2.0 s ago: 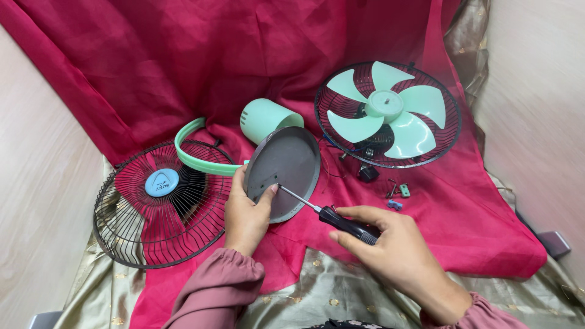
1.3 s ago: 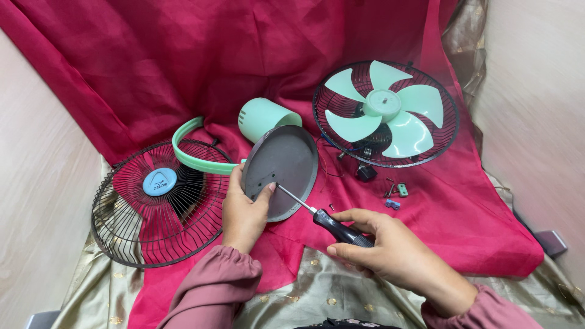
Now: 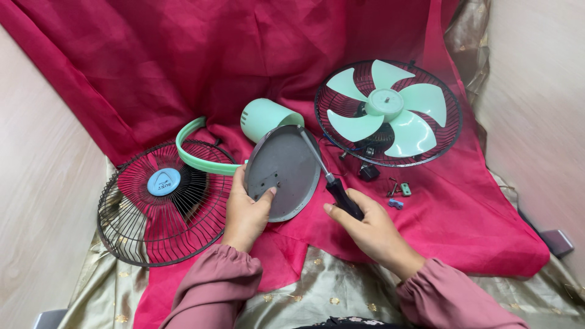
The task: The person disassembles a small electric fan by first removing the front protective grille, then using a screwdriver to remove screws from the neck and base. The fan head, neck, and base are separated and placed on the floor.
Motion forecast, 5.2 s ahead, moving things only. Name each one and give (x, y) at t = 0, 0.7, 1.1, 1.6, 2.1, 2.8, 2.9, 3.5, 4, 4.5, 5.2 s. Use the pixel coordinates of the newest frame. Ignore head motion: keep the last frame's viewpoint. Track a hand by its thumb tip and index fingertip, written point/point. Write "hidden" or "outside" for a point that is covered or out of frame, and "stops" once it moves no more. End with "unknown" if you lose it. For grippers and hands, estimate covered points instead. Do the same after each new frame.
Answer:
black-handled screwdriver: (332, 183) (294, 170) (300, 170) (292, 173) (286, 179) (352, 182) (349, 185) (350, 194) (358, 191) (358, 191) (344, 200)
round gray fan base plate: (282, 174) (281, 175) (282, 176) (279, 186) (275, 191) (272, 193) (265, 188) (132, 194) (143, 198) stops
mint green U-shaped fan neck bracket: (229, 170) (228, 174) (228, 173) (227, 180) (224, 183) (261, 179) (261, 179) (261, 179) (261, 179) (261, 179) (271, 192)
left hand: (275, 188)/(258, 163) (272, 194)/(254, 168) (273, 195)/(254, 168) (274, 200)/(257, 184) (268, 206)/(262, 194) (259, 202)/(258, 196) (247, 193)/(254, 197) (122, 208)/(95, 217) (179, 197)/(102, 230) (268, 195)/(227, 168) (283, 208)/(255, 187)
right hand: (330, 210)/(335, 213) (280, 191)/(283, 193) (283, 187)/(283, 192) (279, 198)/(286, 199) (284, 208)/(291, 205) (353, 204)/(357, 195) (352, 206)/(355, 193) (351, 213)/(352, 203) (354, 209)/(354, 208) (354, 209)/(356, 210) (344, 219)/(345, 217)

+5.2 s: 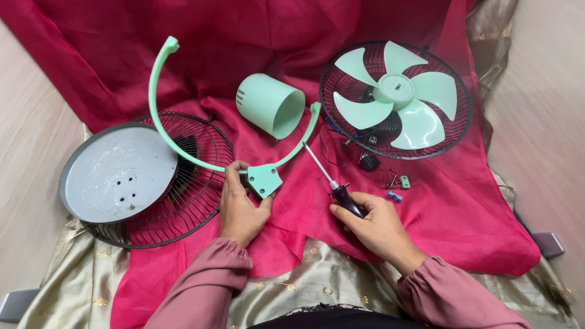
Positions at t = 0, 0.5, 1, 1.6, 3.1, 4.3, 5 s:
black-handled screwdriver: (337, 190) (322, 186) (317, 176) (312, 177) (311, 177) (316, 181) (322, 173)
left hand: (273, 193)/(245, 167) (266, 194)/(250, 161) (260, 197)/(249, 160) (260, 195)/(251, 161) (278, 187)/(267, 163) (277, 191)/(268, 170) (278, 189)/(235, 156)
right hand: (336, 209)/(337, 208) (337, 204)/(333, 177) (330, 186)/(334, 173) (317, 172)/(325, 170) (322, 162)/(336, 137) (326, 190)/(321, 172) (337, 167)/(359, 137)

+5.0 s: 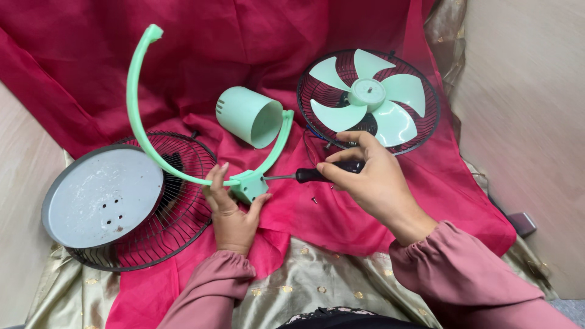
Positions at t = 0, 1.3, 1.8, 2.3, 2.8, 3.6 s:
black-handled screwdriver: (309, 175) (311, 190) (310, 192) (300, 182) (293, 181) (290, 180)
left hand: (268, 195)/(223, 165) (262, 195)/(249, 179) (261, 193)/(247, 183) (254, 189)/(247, 187) (246, 186)/(245, 181) (247, 186)/(244, 179)
right hand: (323, 167)/(341, 138) (323, 182)/(322, 194) (334, 181)/(319, 189) (340, 146)/(312, 175) (310, 173)/(308, 172) (313, 202)/(298, 183)

